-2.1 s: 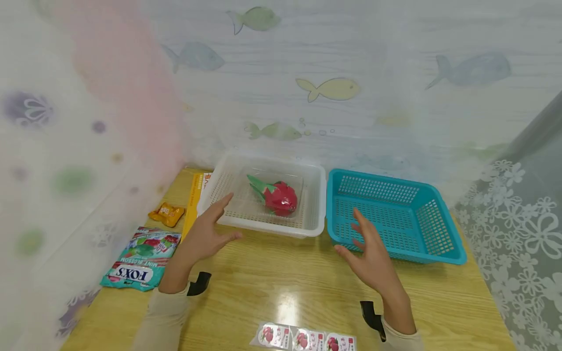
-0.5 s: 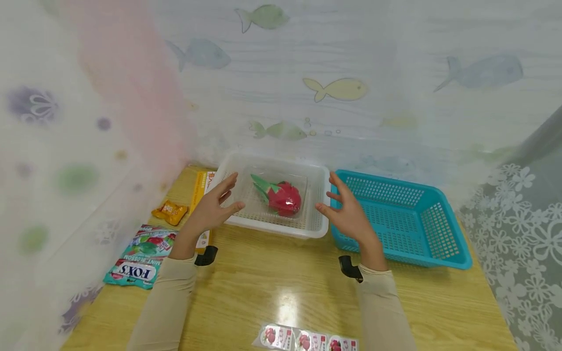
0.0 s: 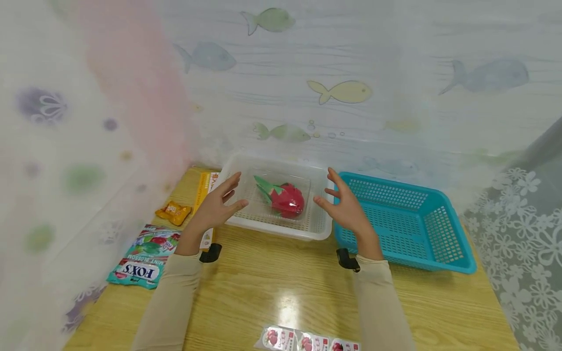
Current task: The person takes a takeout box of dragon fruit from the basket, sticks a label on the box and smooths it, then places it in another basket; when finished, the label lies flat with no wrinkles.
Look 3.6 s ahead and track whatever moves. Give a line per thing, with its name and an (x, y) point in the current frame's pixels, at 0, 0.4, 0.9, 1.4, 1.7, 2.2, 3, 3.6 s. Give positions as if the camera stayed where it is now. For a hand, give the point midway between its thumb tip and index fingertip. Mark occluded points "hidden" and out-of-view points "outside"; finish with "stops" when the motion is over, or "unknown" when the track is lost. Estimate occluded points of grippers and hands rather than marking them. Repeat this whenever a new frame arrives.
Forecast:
left hand: (242, 186) (244, 184) (245, 184) (245, 183) (246, 182) (246, 178) (248, 172) (247, 168)
right hand: (319, 182) (314, 180) (307, 182) (303, 181) (301, 182) (298, 183) (295, 185) unknown

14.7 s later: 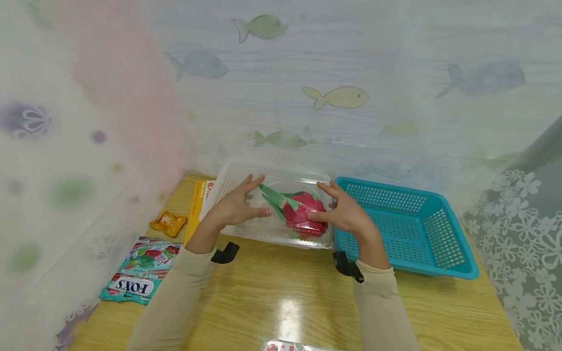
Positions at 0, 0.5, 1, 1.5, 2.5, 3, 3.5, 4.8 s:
clear plastic takeout box of dragon fruit: (292, 210) (294, 213) (297, 221) (301, 229) (306, 240) (309, 248) (314, 256) (317, 273)
left hand: (266, 193) (268, 196) (269, 201) (272, 210) (276, 220) (279, 227) (284, 235) (288, 251)
right hand: (311, 197) (315, 201) (318, 207) (322, 215) (327, 226) (331, 233) (336, 242) (341, 258)

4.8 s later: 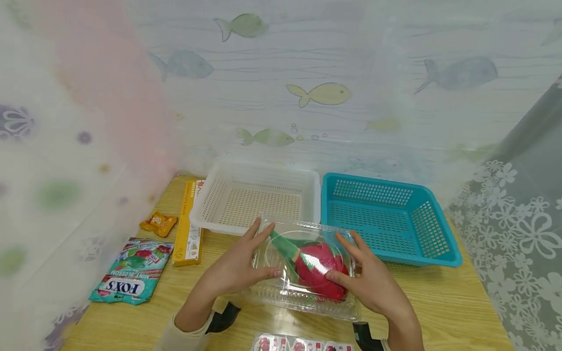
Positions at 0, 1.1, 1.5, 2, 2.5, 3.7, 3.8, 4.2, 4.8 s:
clear plastic takeout box of dragon fruit: (306, 266) (308, 276) (308, 280) (309, 283) (309, 284) stops
right hand: (328, 250) (329, 261) (329, 265) (329, 268) (328, 270) stops

